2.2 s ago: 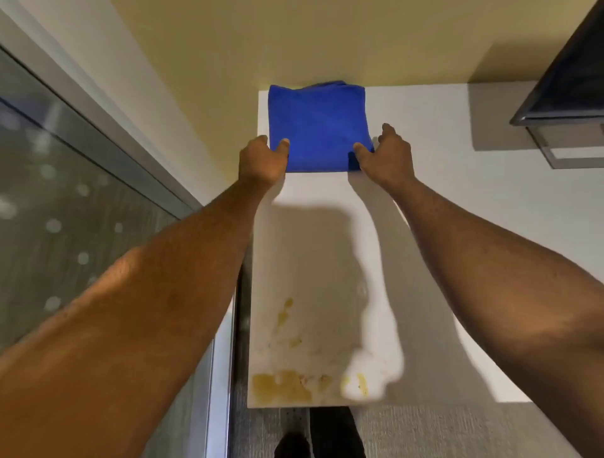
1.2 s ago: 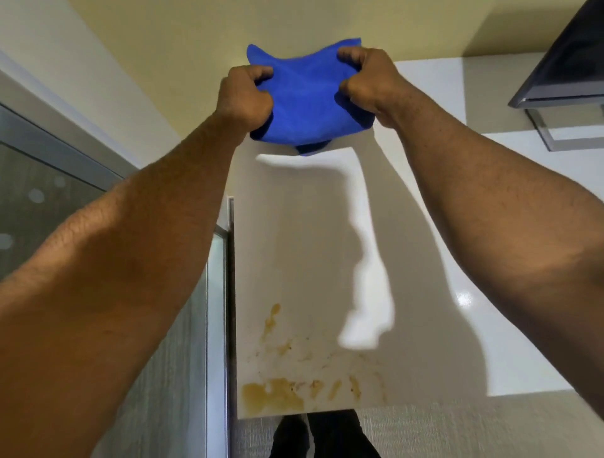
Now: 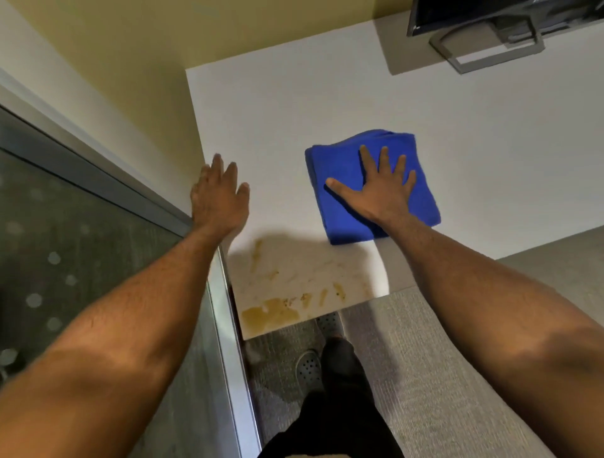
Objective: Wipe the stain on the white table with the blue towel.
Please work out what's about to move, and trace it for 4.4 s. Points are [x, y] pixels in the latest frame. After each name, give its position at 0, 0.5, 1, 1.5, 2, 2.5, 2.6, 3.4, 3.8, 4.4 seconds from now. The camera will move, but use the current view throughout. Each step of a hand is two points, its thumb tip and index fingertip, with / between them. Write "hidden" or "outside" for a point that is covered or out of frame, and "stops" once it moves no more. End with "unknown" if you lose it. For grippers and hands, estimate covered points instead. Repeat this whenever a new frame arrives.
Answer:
blue towel: [370, 187] [395, 170] [450, 211] [408, 258] [373, 288] [332, 297] [357, 309] [344, 226] [319, 297] [255, 302]
left hand: [243, 183]/[230, 163] [237, 183]/[223, 164] [241, 185]/[224, 163] [232, 183]/[223, 163] [230, 181]/[222, 161] [230, 181]/[222, 161] [228, 183]/[220, 163] [228, 182]/[223, 163] [229, 187]/[223, 166] [230, 191]/[229, 169]
right hand: [332, 182]/[366, 150] [375, 167]/[374, 143] [430, 206]/[432, 180] [389, 249]/[386, 218] [355, 286]/[344, 258] [326, 300]/[320, 272] [349, 308]/[341, 277] [323, 215]/[326, 190] [306, 293]/[294, 269] [236, 303]/[231, 283]

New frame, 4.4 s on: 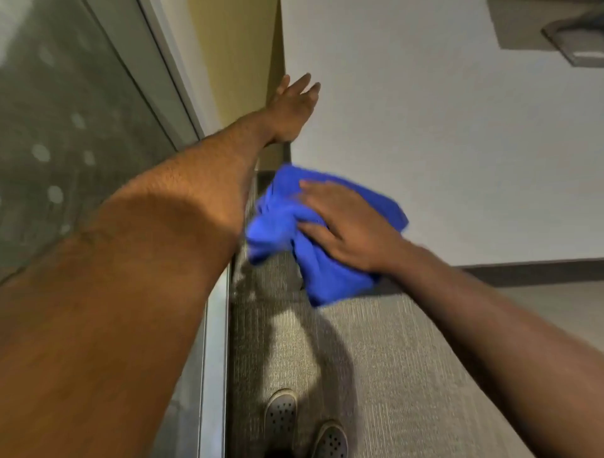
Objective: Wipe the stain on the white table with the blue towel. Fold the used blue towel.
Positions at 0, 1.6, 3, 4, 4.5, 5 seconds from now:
blue towel: [323, 231] [526, 278] [429, 166] [437, 128] [437, 137] outside
left hand: [309, 108]/[309, 89] [311, 103]/[312, 85] [305, 103]/[299, 77] [368, 64]/[332, 98] [386, 83]/[377, 80] outside
right hand: [300, 225]/[294, 205] [529, 261]/[506, 263] [389, 163]/[404, 132] [481, 94]/[469, 85] [456, 94]/[449, 94] outside

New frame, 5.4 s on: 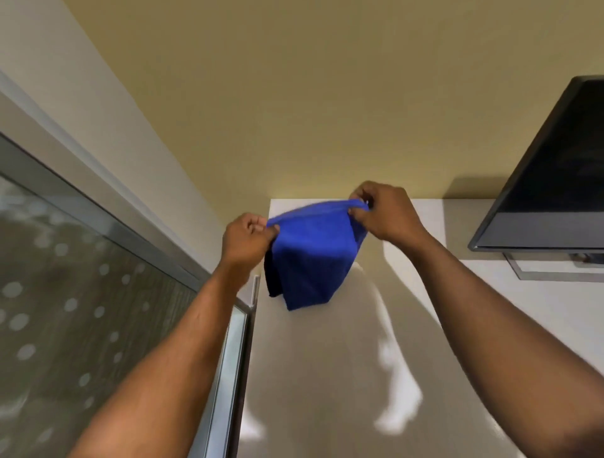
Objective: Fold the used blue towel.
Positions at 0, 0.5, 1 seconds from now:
blue towel: [314, 251] [316, 241] [345, 216]
left hand: [275, 229]/[267, 231] [317, 204]/[319, 200] [312, 188]/[315, 178]
right hand: [352, 211]/[350, 202] [345, 210]/[349, 217] [352, 209]/[343, 207]

